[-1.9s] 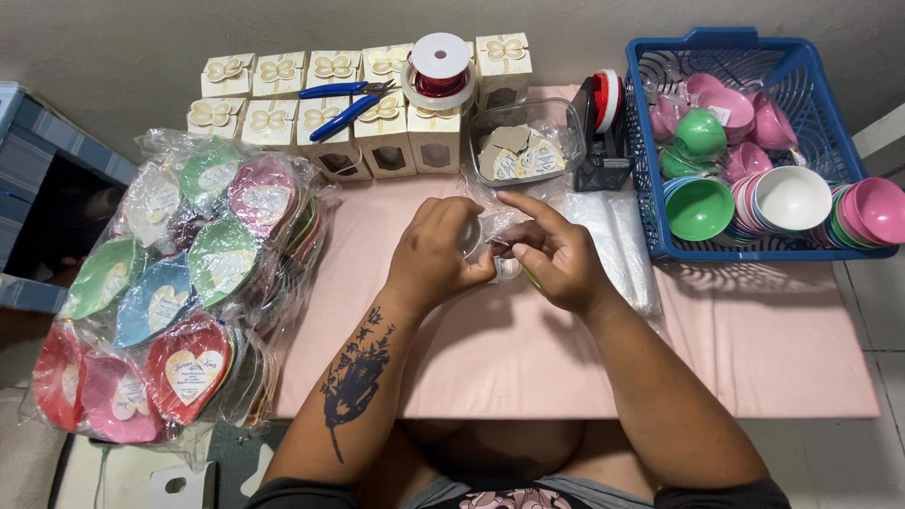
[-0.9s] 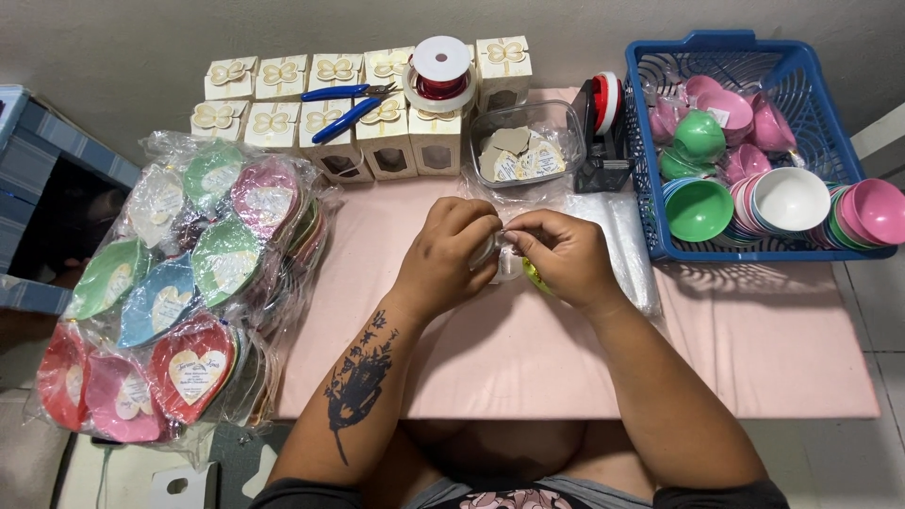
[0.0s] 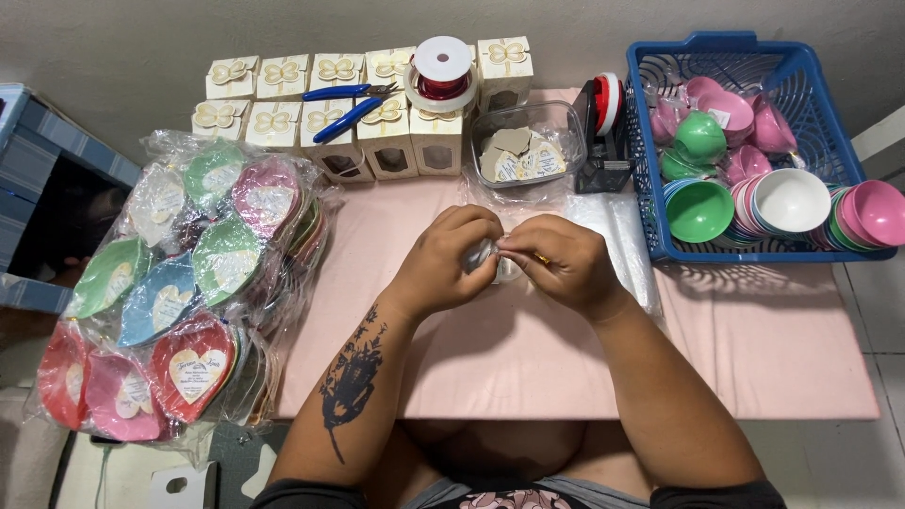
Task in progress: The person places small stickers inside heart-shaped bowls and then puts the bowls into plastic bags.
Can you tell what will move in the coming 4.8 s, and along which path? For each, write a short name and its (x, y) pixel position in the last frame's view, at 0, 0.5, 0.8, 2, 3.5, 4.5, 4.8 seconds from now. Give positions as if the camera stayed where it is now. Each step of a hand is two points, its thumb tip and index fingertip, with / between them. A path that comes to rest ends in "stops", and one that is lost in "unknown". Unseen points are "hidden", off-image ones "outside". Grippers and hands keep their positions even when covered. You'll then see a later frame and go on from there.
left hand: (495, 255)/(500, 244) (500, 248)/(498, 221) (504, 251)/(502, 229) (495, 273)/(502, 245) (490, 234)/(490, 227) (502, 253)/(498, 204) (498, 249)/(493, 224)
right hand: (503, 252)/(500, 246) (507, 235)/(503, 230) (511, 237)/(507, 233) (500, 254)/(499, 253) (515, 233)/(512, 232) (505, 236)/(500, 236) (504, 235)/(500, 234)

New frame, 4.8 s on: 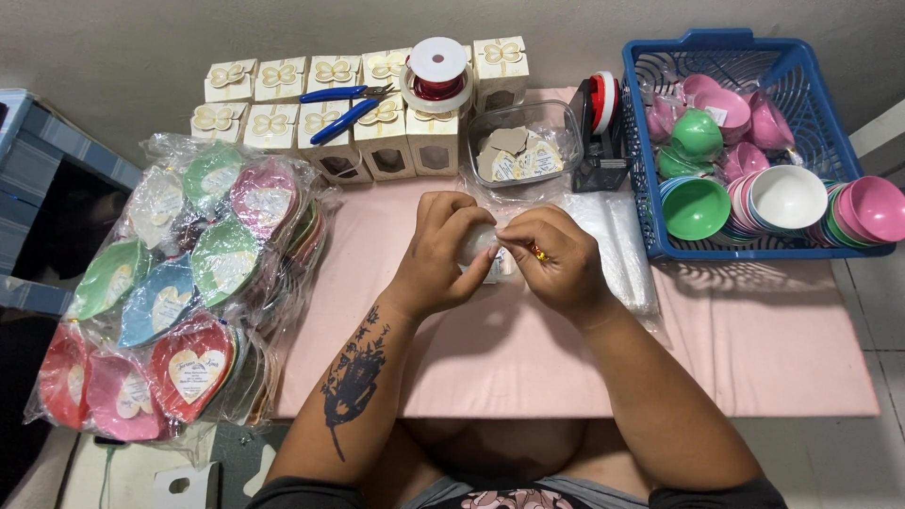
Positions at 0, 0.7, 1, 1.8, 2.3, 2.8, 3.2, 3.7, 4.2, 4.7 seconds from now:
white bowl in clear plastic bag: (479, 245) (478, 235) (476, 271) (490, 274) stops
left hand: (496, 248)/(491, 223) (493, 237)/(495, 230) (507, 270)/(499, 243) (509, 262)/(504, 257) (495, 240)/(491, 243) (494, 237)/(487, 240) (499, 242)/(492, 244) stops
right hand: (501, 234)/(498, 234) (514, 227)/(512, 223) (502, 249)/(498, 249) (508, 235)/(501, 237) (543, 210)/(538, 211) (535, 255)/(530, 247) (528, 255)/(531, 251) (535, 250)/(536, 244) (537, 250)/(527, 242) (537, 234)/(523, 227)

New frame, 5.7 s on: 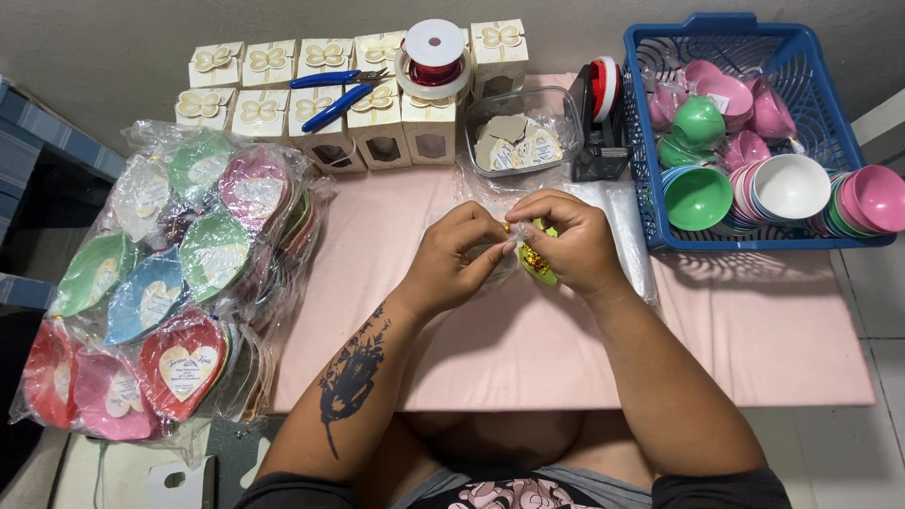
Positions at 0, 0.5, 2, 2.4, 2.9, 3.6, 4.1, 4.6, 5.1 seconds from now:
white bowl in clear plastic bag: (493, 262) (490, 266) (481, 263) (482, 265) (482, 264) (472, 275) (480, 270) stops
left hand: (512, 244)/(511, 242) (511, 250)/(510, 248) (500, 243)/(494, 232) (504, 248)/(497, 237) (500, 240)/(496, 228) (501, 250)/(497, 237) (505, 243)/(499, 232) (496, 235)/(492, 231) (496, 232)/(495, 225)

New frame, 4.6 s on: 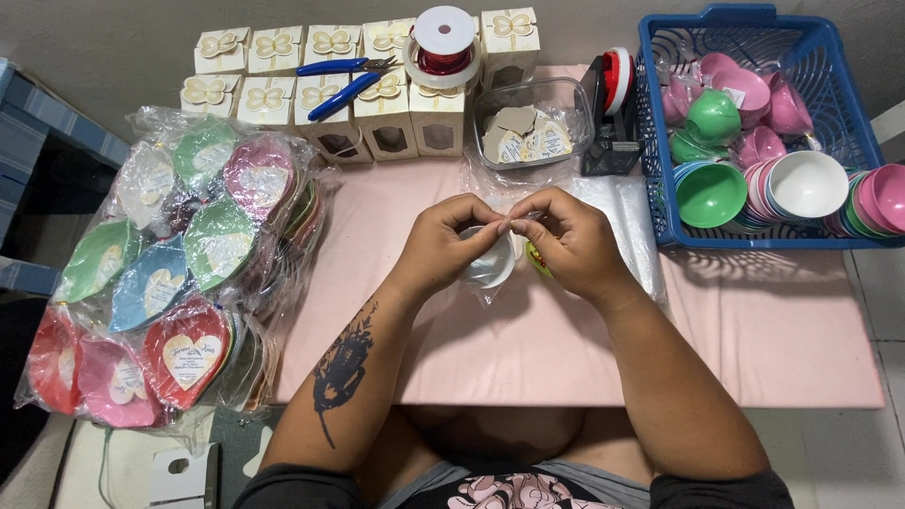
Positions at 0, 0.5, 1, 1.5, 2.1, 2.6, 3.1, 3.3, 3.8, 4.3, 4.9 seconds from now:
white bowl in clear plastic bag: (488, 260) (490, 259) (487, 257) (485, 261) (488, 258) (490, 252) (493, 261) (484, 270) (484, 279) (489, 266) (493, 257)
left hand: (505, 229)/(501, 225) (506, 225)/(504, 218) (505, 232)/(502, 222) (506, 231)/(502, 225) (506, 235)/(502, 228) (508, 235)/(502, 229) (508, 239)/(503, 235) (504, 241)/(500, 237) (508, 248)/(504, 245) (506, 238)/(502, 234) (509, 232)/(502, 229)
right hand: (514, 220)/(513, 213) (517, 218)/(515, 210) (516, 219)/(514, 213) (516, 222)/(515, 213) (516, 223)/(515, 214) (519, 223)/(518, 213) (526, 230)/(519, 212) (531, 232)/(511, 227) (516, 244)/(515, 234) (516, 238)/(518, 227) (516, 233)/(516, 219)

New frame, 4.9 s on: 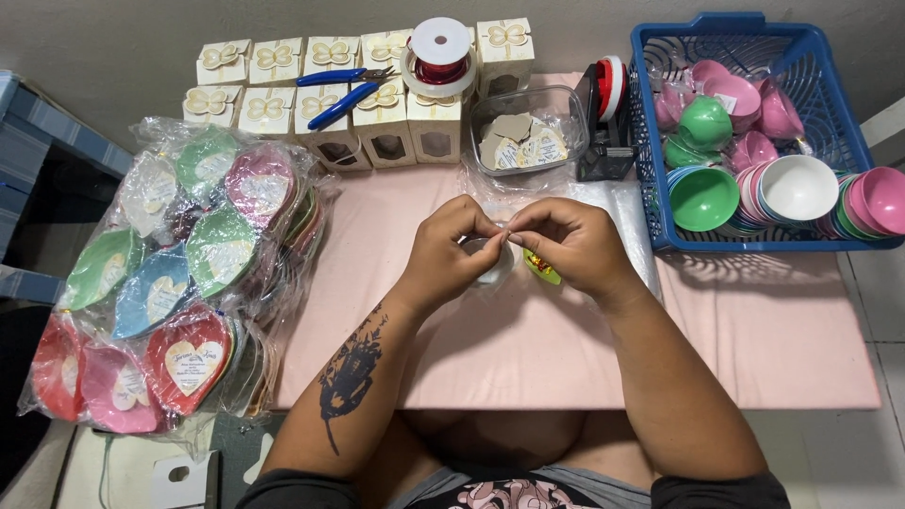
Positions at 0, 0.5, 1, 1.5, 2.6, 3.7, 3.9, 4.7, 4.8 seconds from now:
white bowl in clear plastic bag: (489, 260) (488, 249) (489, 237) (488, 246) (493, 211) (487, 198) (524, 194) (689, 66) (689, 66)
left hand: (504, 236)/(498, 233) (490, 220)/(496, 209) (472, 207)/(478, 205) (480, 210)/(483, 219) (453, 202)/(464, 185) (453, 212)/(452, 184) (457, 213)/(455, 189) (488, 231)/(489, 217) (511, 248)/(516, 233)
right hand: (511, 237)/(511, 223) (516, 234)/(520, 215) (528, 219)/(536, 202) (521, 229)/(522, 240) (536, 211)/(532, 227) (537, 202)/(524, 205) (569, 186)/(555, 175) (658, 322)/(639, 324) (650, 327)/(628, 324)

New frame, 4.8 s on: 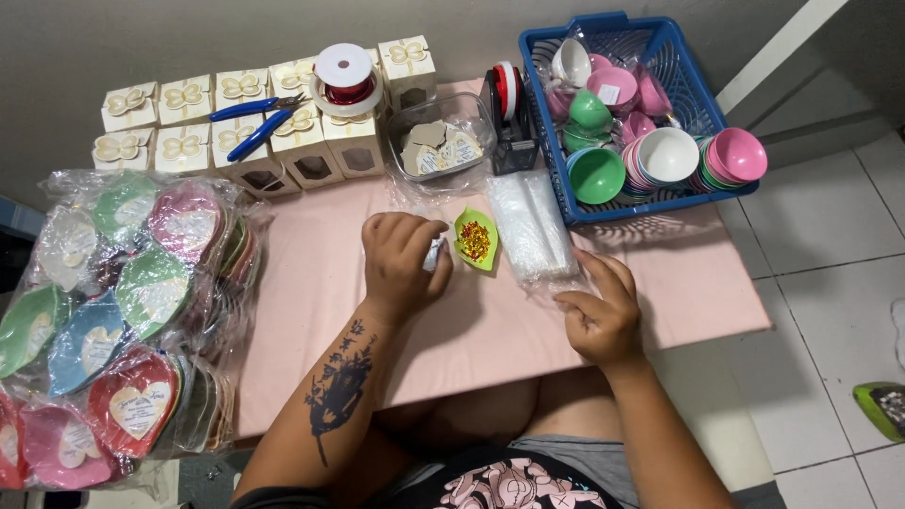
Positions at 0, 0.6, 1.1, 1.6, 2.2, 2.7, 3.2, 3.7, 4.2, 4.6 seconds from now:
clear plastic bag: hidden hidden hidden hidden hidden (566, 269) (602, 301) (486, 237) (424, 233) (486, 242)
left hand: (446, 246)/(447, 231) (536, 257)/(532, 252) (537, 254)/(532, 249) (545, 269)/(543, 254) (539, 268)/(542, 251) (545, 269)/(553, 253) (532, 265)/(543, 250) (509, 257)/(513, 240) (451, 228)/(458, 243) (488, 265)/(486, 263)
right hand: (581, 296)/(561, 296) (566, 272)/(551, 268) (558, 251)/(553, 247) (556, 243)/(558, 252) (559, 257)/(564, 269) (568, 275)/(567, 278) (673, 308)/(657, 311) (553, 247)/(544, 249) (486, 248)/(487, 222) (507, 234)/(507, 217)

